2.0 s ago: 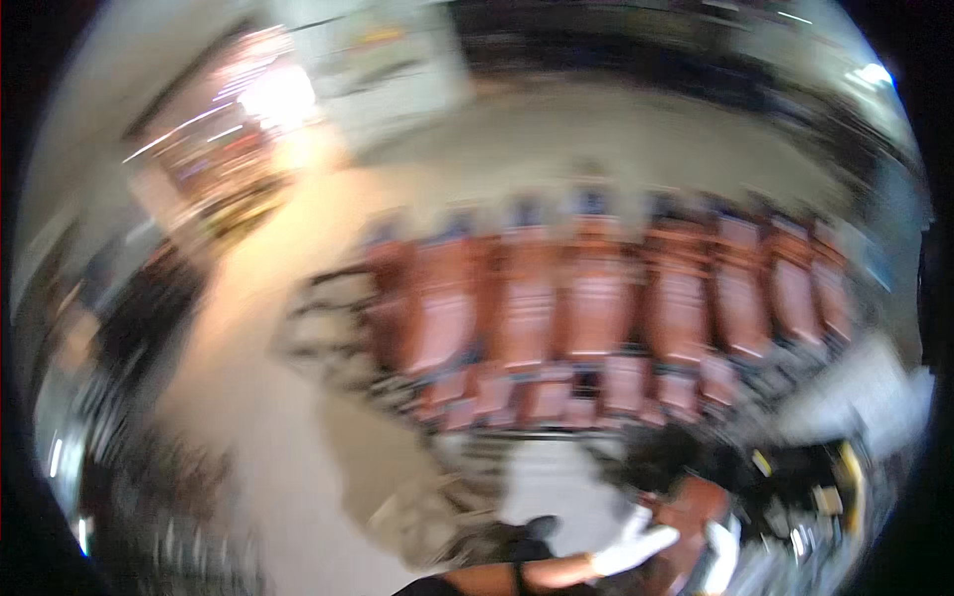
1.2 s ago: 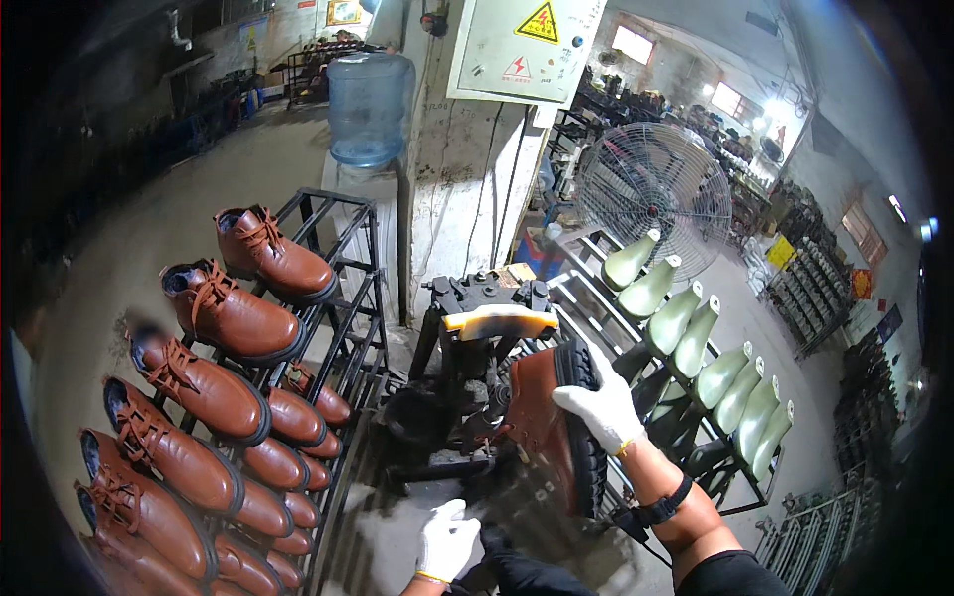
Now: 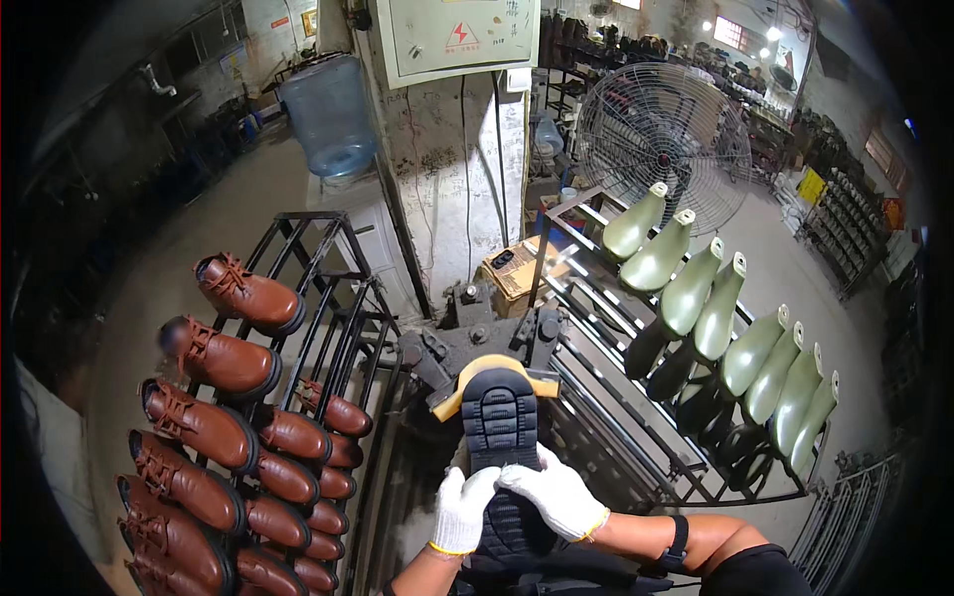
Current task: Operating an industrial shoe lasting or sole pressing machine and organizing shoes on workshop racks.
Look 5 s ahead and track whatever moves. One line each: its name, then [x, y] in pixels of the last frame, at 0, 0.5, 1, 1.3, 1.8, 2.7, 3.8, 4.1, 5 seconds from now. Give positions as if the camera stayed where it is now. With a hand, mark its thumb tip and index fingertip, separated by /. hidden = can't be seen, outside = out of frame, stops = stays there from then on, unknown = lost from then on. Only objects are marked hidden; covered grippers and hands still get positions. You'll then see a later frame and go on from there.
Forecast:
brown leather shoe: [502, 454] [518, 450] [456, 554] [443, 553] [419, 533] [459, 505] hidden hidden hidden
brown leather shoe: [343, 451] [343, 451] [343, 451] [343, 451] [343, 451] [343, 451] [366, 424] [362, 461] [519, 523]
green plastic shoe last: hidden hidden [517, 447] [517, 447] [517, 447] [517, 447] [517, 447] [530, 444] [666, 522]
left hand: [478, 477]/[495, 470] [490, 485]/[513, 465] [446, 564]/[443, 543] [446, 578]/[425, 557] [414, 553]/[398, 540] [439, 513]/[415, 499] [396, 490]/[395, 486] [407, 592]/[411, 586] [494, 540]/[501, 541]
right hand: [505, 473]/[506, 452] [529, 485]/[527, 462] [485, 590]/[474, 551] [460, 568]/[452, 527] [431, 517]/[435, 461] [476, 487]/[466, 488] [611, 485]/[610, 478] [535, 409]/[554, 376] [676, 523]/[666, 513]

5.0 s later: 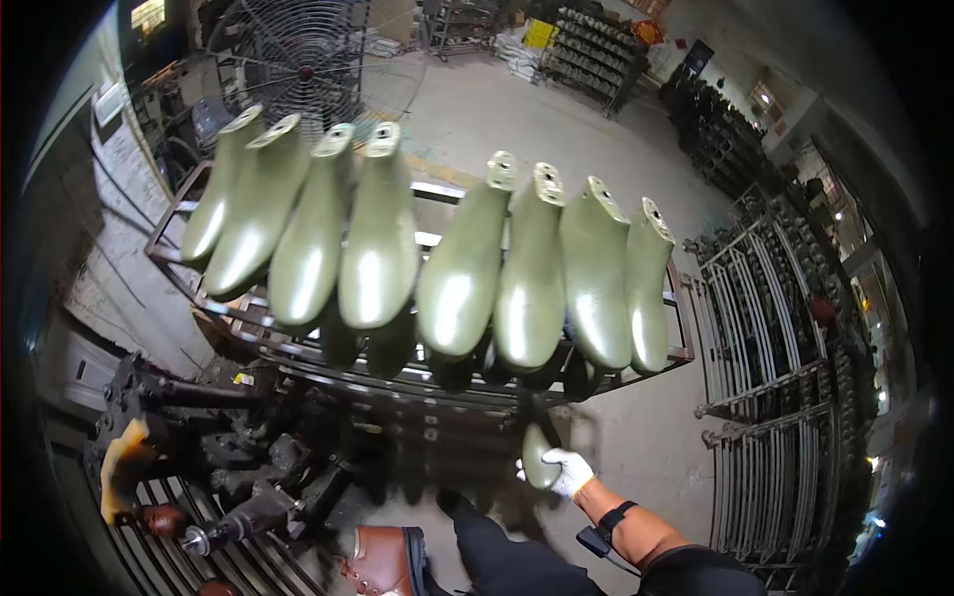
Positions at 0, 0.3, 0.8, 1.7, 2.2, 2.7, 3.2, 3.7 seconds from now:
brown leather shoe: [388, 563] [424, 539] [369, 558] outside outside outside [242, 589] outside
left hand: [383, 593]/[391, 590] [414, 580]/[422, 573] [413, 571]/[402, 554] [221, 577]/[203, 549] outside/[219, 556] outside/[247, 569] [266, 583]/[309, 550] [314, 553]/[307, 546]
right hand: [548, 456]/[530, 447] [559, 406]/[553, 395] [371, 540]/[353, 461] [204, 593]/[162, 495] outside/[215, 561] outside/[275, 573] outside/[285, 564] [157, 565]/[155, 537]

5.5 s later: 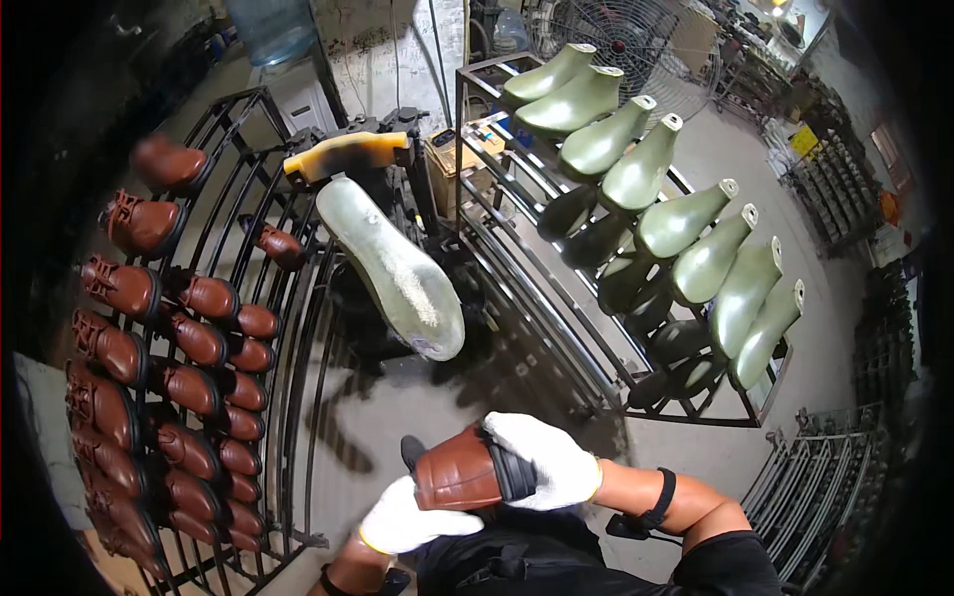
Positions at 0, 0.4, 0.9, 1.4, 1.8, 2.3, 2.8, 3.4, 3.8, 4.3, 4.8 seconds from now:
brown leather shoe: [470, 471] [447, 468] [317, 462] [279, 402] [346, 372] [272, 301] [261, 275] stops
brown leather shoe: [256, 320] [256, 320] [256, 320] [256, 320] [256, 320] [260, 322] [264, 324] [312, 375] [410, 457] [418, 419] [470, 397]
green plastic shoe last: [392, 268] [392, 268] [392, 268] [392, 268] [392, 268] [392, 268] [392, 268] [392, 268] [443, 254] [583, 379] hidden
left hand: [468, 526]/[466, 477] [458, 519]/[454, 481] [372, 487]/[369, 467] [281, 419]/[272, 406] [272, 422]/[265, 411] [287, 311]/[270, 316] [256, 313]/[257, 316] [313, 381]/[319, 374] [405, 452]/[402, 451] [406, 432]/[405, 424] [462, 407]/[461, 388]
right hand: [505, 493]/[492, 428] [487, 492]/[468, 430] [379, 485]/[346, 444] [326, 421]/[332, 379] [376, 372]/[371, 364] [428, 392]/[432, 387] [463, 397]/[467, 393] [388, 251]/[424, 191] [411, 241]/[427, 197] [595, 398]/[586, 393] [557, 378]/[547, 358]

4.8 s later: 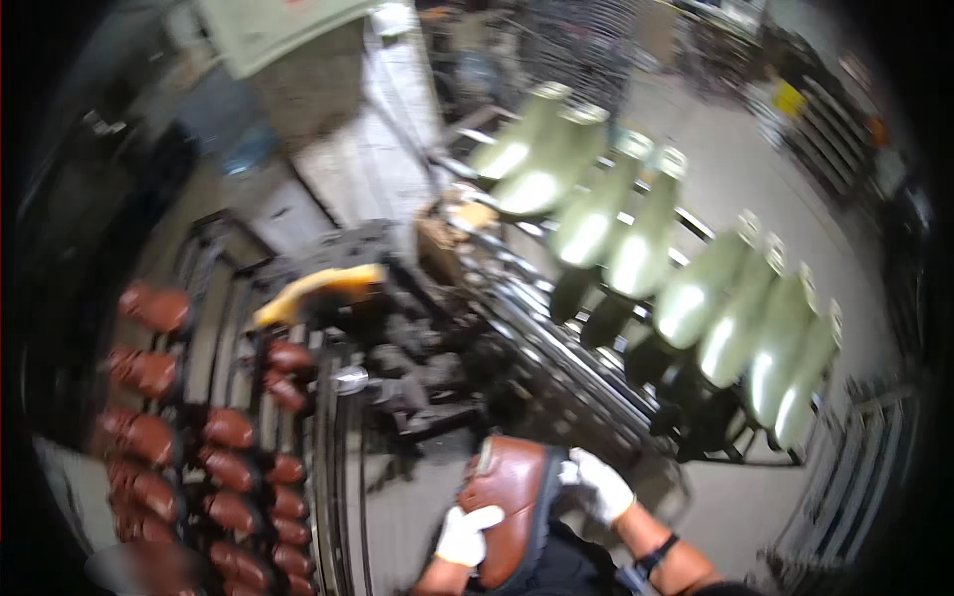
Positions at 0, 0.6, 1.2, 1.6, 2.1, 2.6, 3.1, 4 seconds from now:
brown leather shoe: [510, 507] [368, 416] [365, 437] [360, 435] [393, 433] [382, 420] [377, 463] [380, 464]
left hand: [504, 511]/[501, 491] [410, 510]/[411, 500] [377, 452]/[366, 423] [356, 453]/[351, 414] [393, 467]/[396, 434] [427, 483]/[388, 436] [348, 431]/[334, 424] [341, 450]/[305, 408]
right hand: [598, 466]/[586, 445] [360, 393]/[394, 306] [361, 436]/[369, 414] [343, 443]/[363, 406] [397, 465]/[411, 420] [399, 458]/[406, 431] [403, 472]/[418, 437] [404, 519]/[419, 440]

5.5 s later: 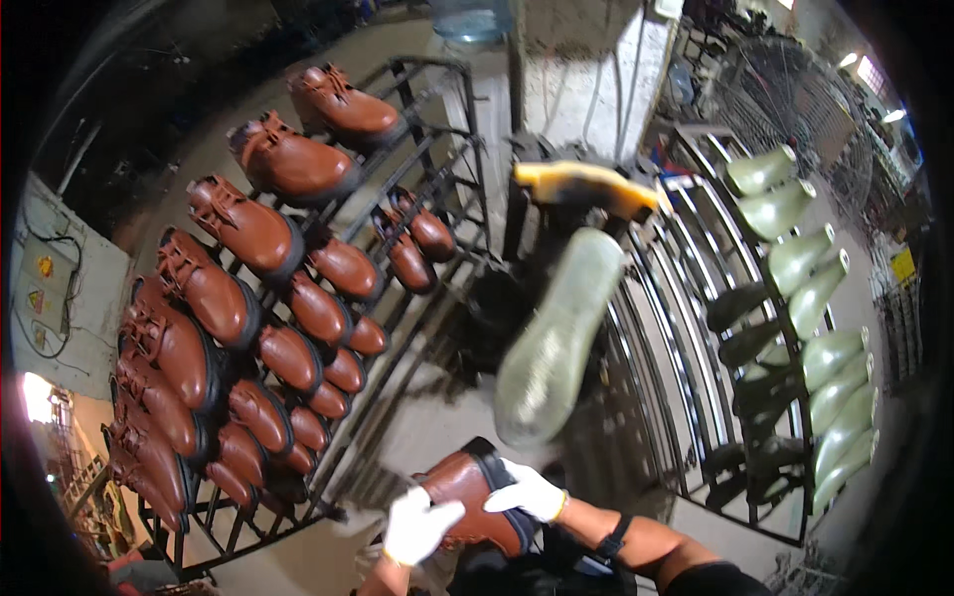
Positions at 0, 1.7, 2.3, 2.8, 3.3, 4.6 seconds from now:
brown leather shoe: [474, 499] hidden [394, 294] stops
brown leather shoe: [367, 334] [380, 383] [494, 453] [554, 461] [601, 453] [622, 306]
green plastic shoe last: [559, 337] [636, 377] [679, 388] [674, 448] hidden hidden
left hand: [458, 508]/[448, 489] [362, 388]/[377, 369] [450, 426]/[463, 412] [518, 485]/[523, 470] [576, 476]/[577, 445] [547, 301]/[553, 290]
right hand: [490, 500]/[478, 468] [627, 357]/[656, 325] [697, 334]/[699, 288] [681, 465]/[672, 450] [682, 435]/[672, 426] [588, 285]/[656, 208]

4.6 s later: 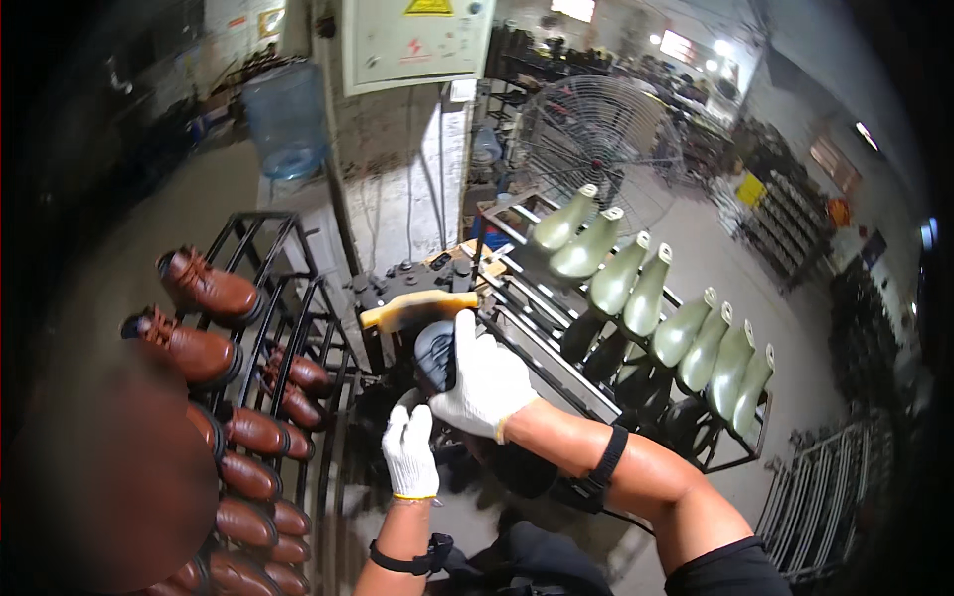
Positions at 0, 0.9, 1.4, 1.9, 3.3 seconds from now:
brown leather shoe: [474, 399] [455, 442] [467, 409] [495, 420] [489, 403]
left hand: [419, 411]/[420, 399] [447, 467]/[437, 440] [432, 459]/[475, 455] [526, 442]/[516, 429] [557, 445]/[501, 435]
right hand: [444, 391]/[476, 312] [465, 455]/[465, 425] [478, 448]/[477, 425] [443, 369]/[468, 344] [482, 401]/[510, 346]

